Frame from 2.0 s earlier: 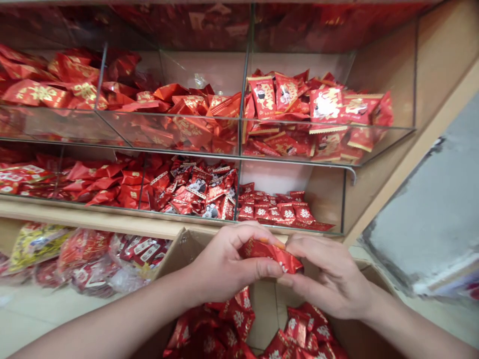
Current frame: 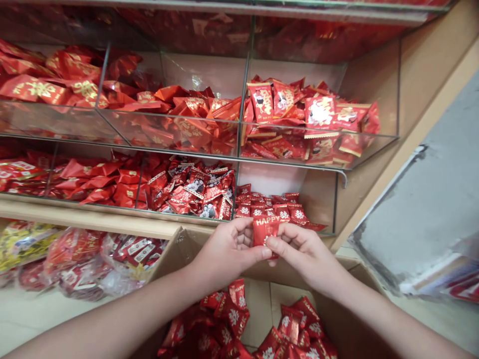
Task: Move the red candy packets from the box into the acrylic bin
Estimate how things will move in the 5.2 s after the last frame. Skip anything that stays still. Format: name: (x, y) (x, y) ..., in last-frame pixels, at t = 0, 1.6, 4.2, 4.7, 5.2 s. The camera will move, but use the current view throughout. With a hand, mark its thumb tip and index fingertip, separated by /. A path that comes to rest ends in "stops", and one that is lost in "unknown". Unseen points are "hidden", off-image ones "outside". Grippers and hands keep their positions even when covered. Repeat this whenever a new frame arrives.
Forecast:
left hand: (278, 252)/(274, 232) (272, 209)/(266, 199) outside (274, 336)/(282, 305) (275, 291)/(284, 276)

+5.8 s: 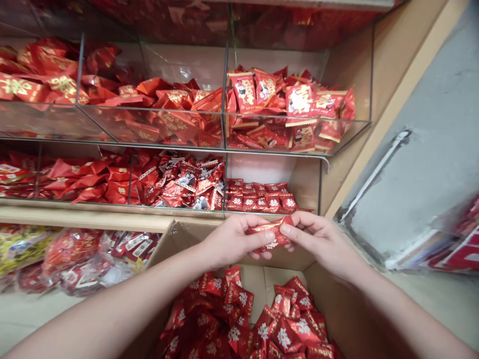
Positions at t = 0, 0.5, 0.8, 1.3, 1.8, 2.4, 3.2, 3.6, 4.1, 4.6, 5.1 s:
red candy packet: (272, 235) (271, 228) (272, 220) (270, 222) (277, 228) (248, 181) stops
left hand: (281, 236)/(282, 240) (265, 215)/(267, 213) (273, 226)/(263, 207) (280, 231)/(278, 230) (277, 236)/(281, 259) (285, 295)/(290, 302) (277, 310)/(288, 308) (269, 319)/(275, 322) (236, 331)/(228, 331) (244, 343)/(248, 343) (269, 239)/(265, 249)
right hand: (282, 227)/(287, 238) (287, 227)/(279, 219) (282, 222)/(275, 226) (280, 227)/(280, 236) (279, 226)/(281, 235) (249, 179)/(250, 184) (246, 186)/(253, 182) (243, 193)/(245, 180) (253, 242)/(252, 245) unknown

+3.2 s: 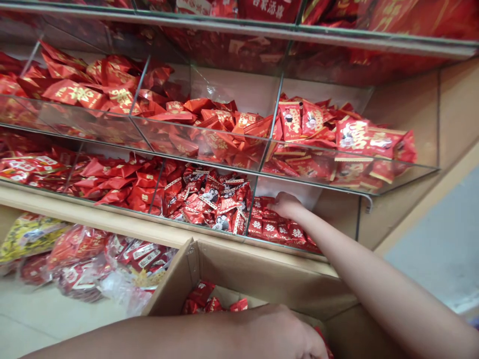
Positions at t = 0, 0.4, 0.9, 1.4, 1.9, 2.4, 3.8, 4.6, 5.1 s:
red candy packet: hidden hidden hidden hidden (305, 292) (310, 277) (319, 267) (311, 285) (307, 287)
left hand: outside outside outside outside (308, 285)/(301, 295) (308, 264)/(305, 271) (304, 248)/(302, 268) (331, 301)/(322, 289) (326, 295)/(316, 292)
right hand: (267, 206)/(274, 204) (265, 215)/(266, 200) (284, 281)/(281, 284) unknown

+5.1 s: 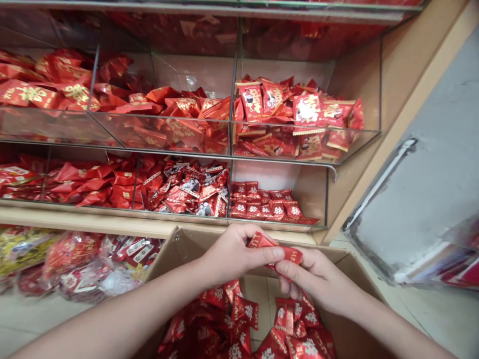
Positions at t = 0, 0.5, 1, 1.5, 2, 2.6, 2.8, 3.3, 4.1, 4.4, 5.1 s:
red candy packet: (274, 251) (275, 254) (274, 252) (279, 250) (275, 243) (267, 248) (268, 254) (270, 254) (279, 272) (279, 254) (279, 253)
left hand: (285, 254)/(279, 254) (281, 243)/(276, 247) (280, 241)/(285, 252) (284, 245)/(287, 246) (284, 245)/(278, 239) (274, 234)/(274, 234) (274, 235)/(276, 238) (273, 229)/(276, 242) (289, 250)/(290, 245) (294, 261)/(284, 236) (294, 267)/(278, 226)
right hand: (275, 267)/(281, 285) (284, 248)/(285, 266) (282, 252)/(281, 264) (283, 245)/(284, 246) (276, 254)/(281, 250) (278, 257)/(288, 269) (279, 262)/(295, 278) (280, 267)/(308, 285) (280, 262)/(295, 277) (286, 245)/(294, 264) (288, 253)/(295, 262)

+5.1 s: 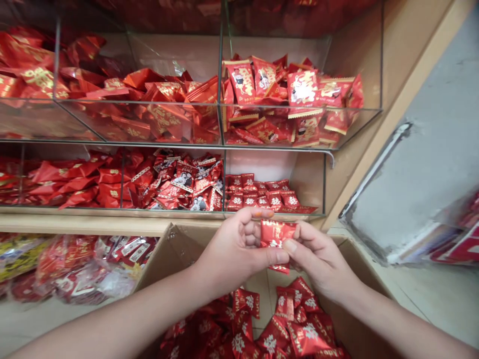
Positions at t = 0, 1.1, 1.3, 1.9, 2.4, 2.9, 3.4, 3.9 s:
red candy packet: (277, 244) (288, 238) (287, 236) (272, 239) (265, 231) (274, 237) (267, 239) (274, 263)
left hand: (292, 258)/(274, 217) (277, 230)/(274, 257) (277, 229)/(277, 251) (290, 243)/(290, 230) (279, 229)/(273, 221) (277, 230)/(279, 229) (266, 214)/(275, 228) (283, 240)/(289, 261)
right hand: (286, 244)/(293, 253) (299, 214)/(294, 229) (297, 210)/(295, 227) (286, 224)/(289, 243) (278, 234)/(279, 236) (282, 246)/(284, 250) (285, 249)/(291, 267) (278, 261)/(285, 267)

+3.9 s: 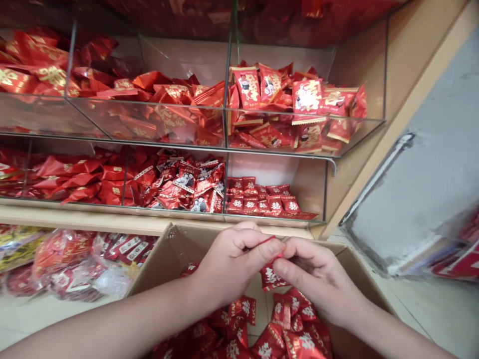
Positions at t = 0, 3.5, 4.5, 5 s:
red candy packet: (272, 267) (264, 181) stops
left hand: (283, 245)/(287, 266) (269, 294)/(277, 286) (290, 230)/(290, 233) (291, 226)/(293, 239)
right hand: (277, 265)/(283, 272) (266, 310)/(265, 313) (290, 227)/(292, 241) (290, 233)/(285, 245)

